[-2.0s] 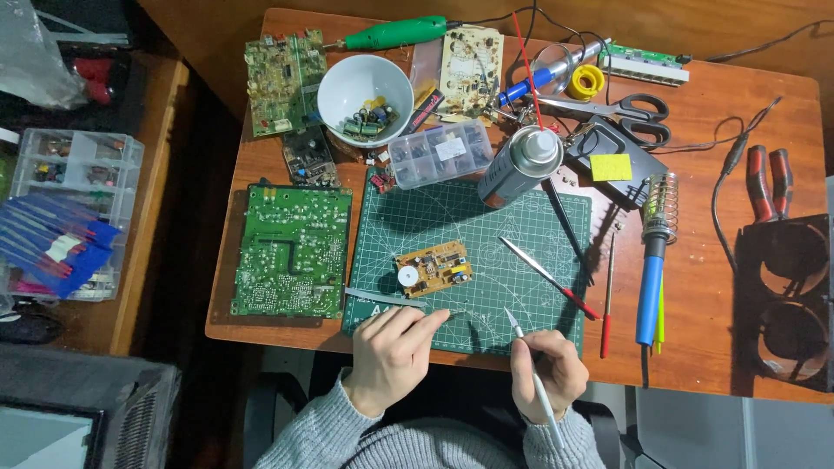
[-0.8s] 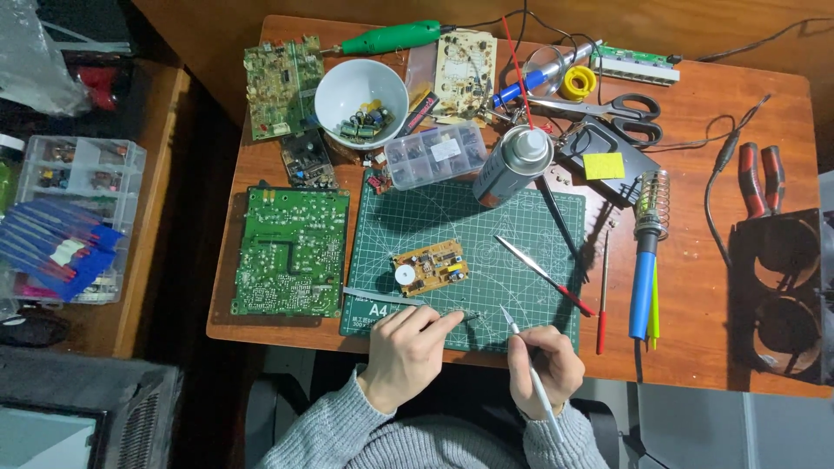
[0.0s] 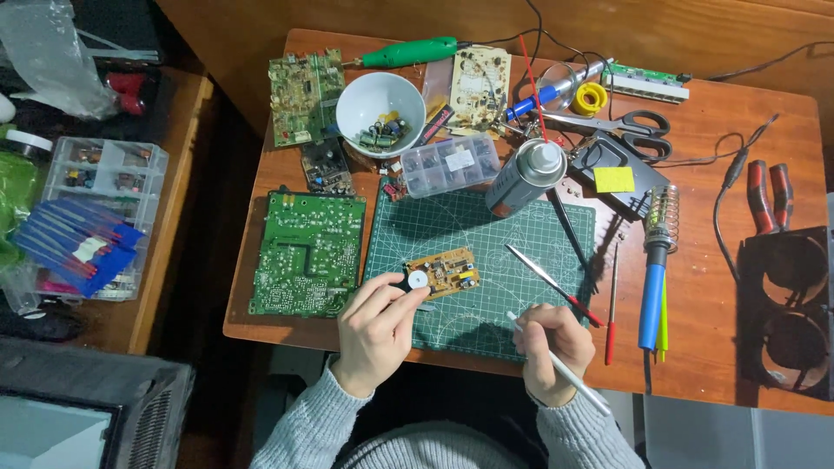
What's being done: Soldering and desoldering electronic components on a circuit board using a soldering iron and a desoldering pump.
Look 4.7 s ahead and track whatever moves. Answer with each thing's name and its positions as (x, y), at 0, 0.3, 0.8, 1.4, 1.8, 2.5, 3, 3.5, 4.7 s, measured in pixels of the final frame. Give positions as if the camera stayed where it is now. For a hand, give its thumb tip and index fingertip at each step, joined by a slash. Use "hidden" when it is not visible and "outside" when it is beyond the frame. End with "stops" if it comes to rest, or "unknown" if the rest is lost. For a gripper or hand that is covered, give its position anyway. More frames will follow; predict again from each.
small brown circuit board: (442, 274) (442, 273) (447, 278) (448, 279) (448, 278) (447, 279) (453, 277) (455, 281) (466, 270)
blue-handled soldering iron: (655, 272) (655, 272) (655, 272) (655, 274) (670, 284) (602, 361) (575, 330) (571, 324) (572, 319)
silver craft knife: (558, 363) (560, 345) (534, 304) stops
black curved tweezers: (400, 284) (400, 284) hidden hidden hidden hidden hidden (433, 291) (427, 287)
left hand: (413, 296)/(425, 289) (414, 295)/(427, 287) (409, 295)/(430, 289) (416, 291)/(434, 286) (419, 290)/(434, 285) (407, 298)/(428, 292) (421, 288)/(428, 274) (441, 294)/(431, 278) (420, 288)/(441, 275)
right hand: (533, 320)/(530, 336) (530, 306)/(534, 309) (551, 310)/(527, 292) (621, 291)/(675, 261) (676, 306)/(675, 268) (605, 386)/(604, 335) (606, 353)/(561, 296) (587, 332)/(557, 291) (596, 327)/(561, 290)

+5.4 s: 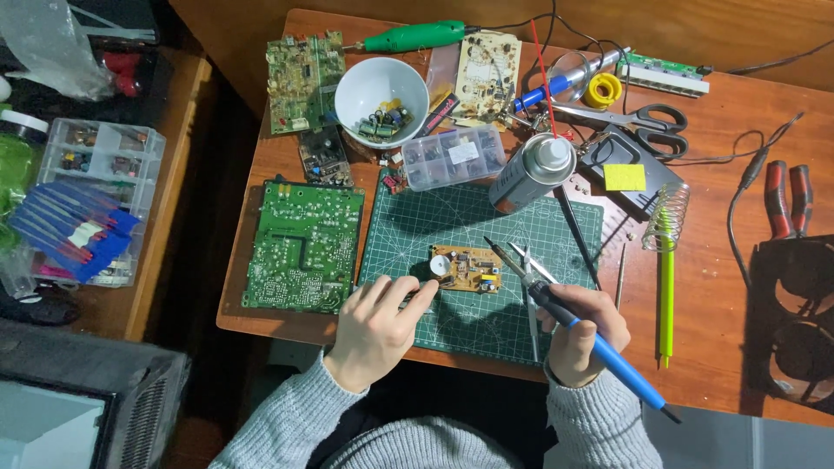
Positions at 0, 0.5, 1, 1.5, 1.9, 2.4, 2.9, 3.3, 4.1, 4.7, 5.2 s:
blue-handled soldering iron: (571, 322) (569, 322) (566, 321) (560, 328) (552, 341) (551, 341) (548, 341) (542, 347) stops
black curved tweezers: (413, 297) (418, 299) (416, 301) (406, 308) stops
left hand: (403, 287)/(430, 284) (416, 296)/(435, 284) (412, 299)/(434, 286) (405, 301)/(427, 295) (407, 307)/(429, 298) (409, 305)/(428, 296) (411, 307)/(428, 296) (420, 304)/(427, 295) stops
right hand: (588, 324)/(560, 291) (581, 320)/(557, 290) (559, 304)/(554, 289) (544, 304)/(543, 303) (539, 318)/(546, 339) (538, 316)/(542, 333) (532, 316)/(541, 336) (520, 321)/(526, 337) stops

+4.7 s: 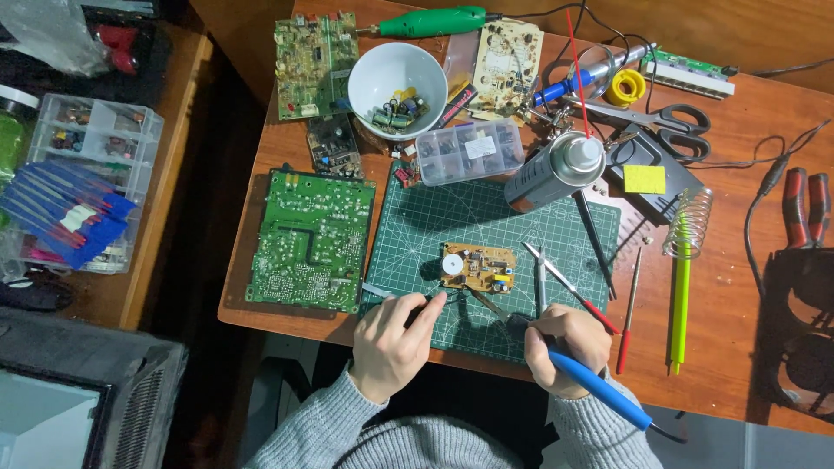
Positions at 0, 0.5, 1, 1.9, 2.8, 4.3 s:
blue-handled soldering iron: (551, 353) (553, 353) (554, 354) (552, 355) (553, 357) (581, 356)
black curved tweezers: (416, 313) (414, 313) (433, 293) (436, 290) (436, 292) (450, 284)
left hand: (428, 303)/(440, 294) (433, 304)/(439, 294) (423, 304)/(428, 291) (427, 303)/(434, 288) (427, 304)/(434, 289) (437, 280)/(466, 250)
right hand: (531, 328)/(534, 339) (534, 330)/(539, 341) (536, 330)/(539, 342) (533, 330)/(537, 344) (536, 331)/(541, 346) (567, 324)/(569, 348)

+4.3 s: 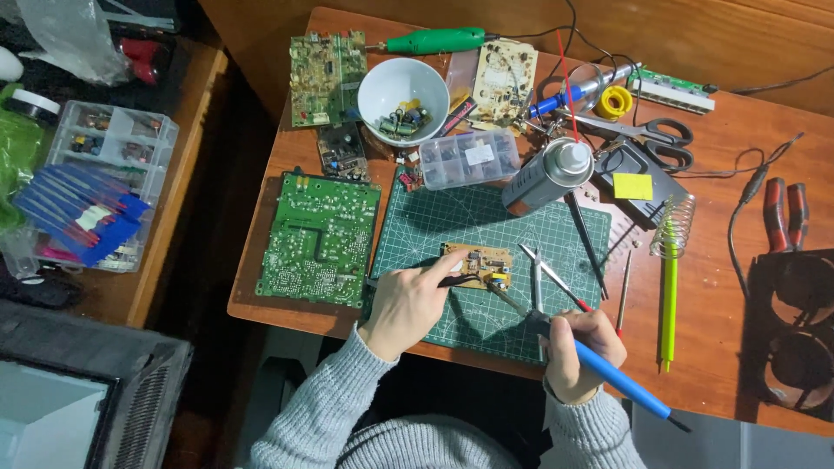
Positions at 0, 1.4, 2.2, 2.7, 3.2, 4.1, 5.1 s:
blue-handled soldering iron: (573, 347) (546, 342) (536, 350) stops
left hand: (437, 278)/(465, 248) (449, 281)/(444, 244) stops
right hand: (560, 316)/(562, 339) (531, 314)/(540, 337) (514, 327)/(520, 337) stops

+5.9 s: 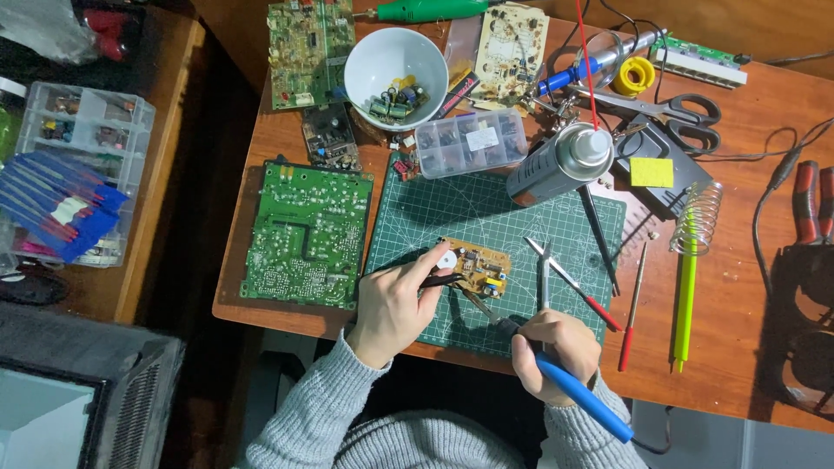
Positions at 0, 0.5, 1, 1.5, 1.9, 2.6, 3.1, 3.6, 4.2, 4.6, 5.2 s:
blue-handled soldering iron: (540, 361) (545, 362) (550, 362) (555, 362) (557, 360) (558, 361) (561, 361) (560, 360) (561, 359) (558, 360) (568, 363)
left hand: (433, 274)/(445, 243) (436, 275)/(446, 244) (437, 276)/(446, 243) (430, 274)/(444, 244) (433, 274)/(447, 245) (450, 279)/(449, 245) (459, 287)/(454, 250) (448, 280)/(450, 251) (430, 278)/(452, 251) stops
right hand: (517, 334)/(522, 343) (526, 334)/(532, 346) (531, 334)/(536, 345) (541, 337)/(544, 340) (540, 335)/(544, 340) (543, 334)/(544, 339) (545, 335)/(547, 339) (543, 335)/(546, 341) (542, 339)/(547, 341) (542, 330)/(543, 337) (556, 341)/(556, 338)

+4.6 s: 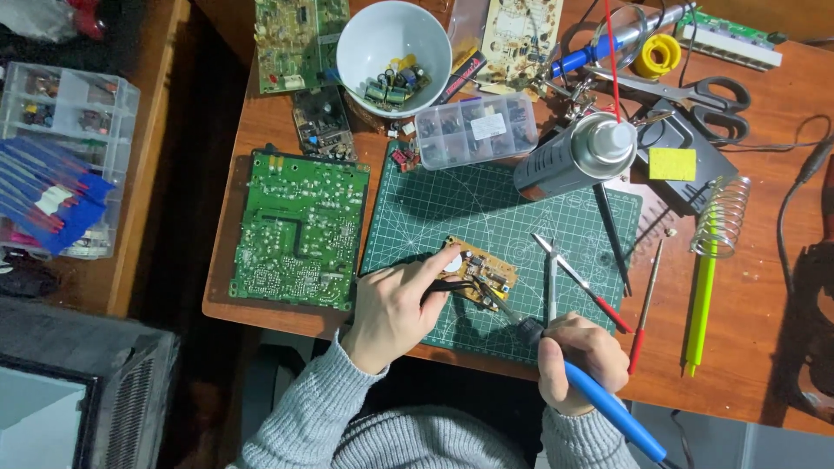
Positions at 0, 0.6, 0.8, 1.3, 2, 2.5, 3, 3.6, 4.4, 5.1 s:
blue-handled soldering iron: (566, 367) (575, 370) (576, 369) (579, 372) (585, 379) (572, 378) (566, 377) (561, 378) stops
left hand: (431, 279)/(455, 248) (435, 280)/(452, 245) (438, 280)/(452, 244) (439, 277)/(446, 242) (457, 284)/(444, 254) (457, 285)/(443, 256) (460, 287)/(446, 259) (456, 282)/(444, 258) stops
right hand: (549, 335)/(550, 342) (563, 347)/(563, 342) (567, 348)/(565, 338) (568, 347)/(563, 340) (587, 375)/(573, 348) (551, 344)/(557, 363) (546, 345)/(553, 365) (541, 346)/(550, 365) (527, 350)/(541, 361) (533, 349)/(545, 359)

